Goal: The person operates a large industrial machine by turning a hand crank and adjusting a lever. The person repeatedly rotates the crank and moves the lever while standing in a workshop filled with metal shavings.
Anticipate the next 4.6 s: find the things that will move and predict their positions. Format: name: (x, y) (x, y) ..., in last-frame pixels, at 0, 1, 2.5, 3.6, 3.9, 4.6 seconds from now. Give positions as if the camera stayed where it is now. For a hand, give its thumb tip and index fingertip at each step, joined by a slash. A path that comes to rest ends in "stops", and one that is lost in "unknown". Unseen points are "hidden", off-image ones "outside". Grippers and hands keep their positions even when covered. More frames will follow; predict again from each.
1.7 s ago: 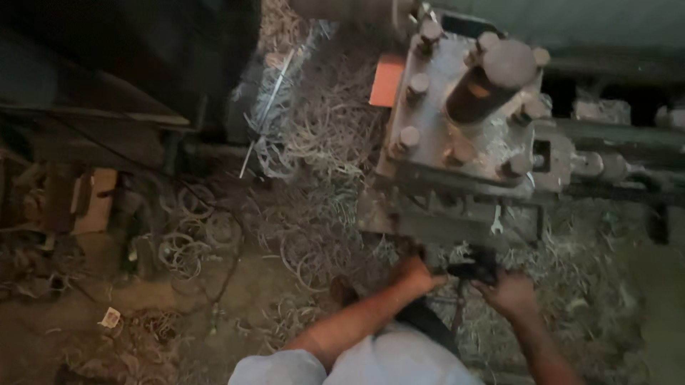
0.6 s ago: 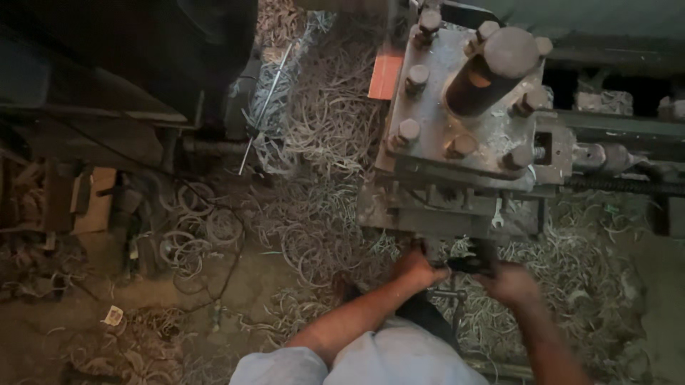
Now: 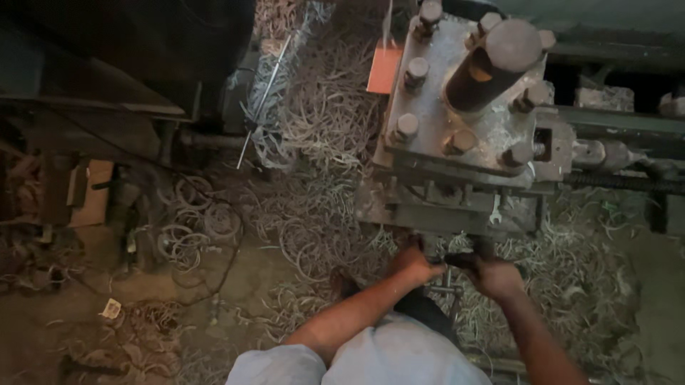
left hand: (446, 271)/(419, 250) (444, 271)/(413, 237) (445, 271)/(419, 249) (446, 273)/(418, 256) (445, 270)/(416, 241) (443, 272)/(417, 244)
right hand: (467, 271)/(473, 258) (479, 273)/(495, 251) (480, 275)/(486, 261) (476, 276)/(501, 252) (487, 274)/(502, 256) (475, 275)/(490, 261)

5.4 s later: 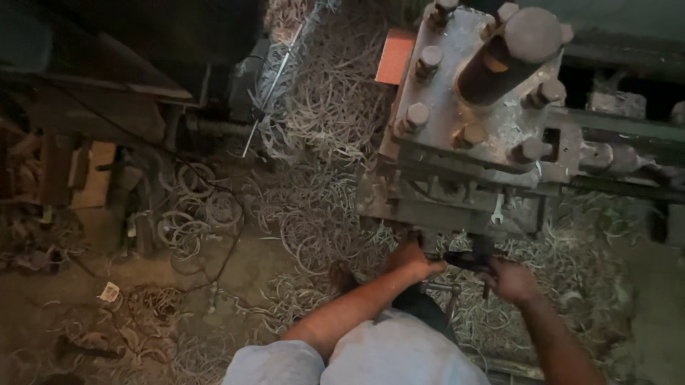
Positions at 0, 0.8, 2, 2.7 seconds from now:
right hand: (479, 275)/(483, 256) (465, 269)/(466, 258) (487, 271)/(502, 249) (512, 258)/(514, 257)

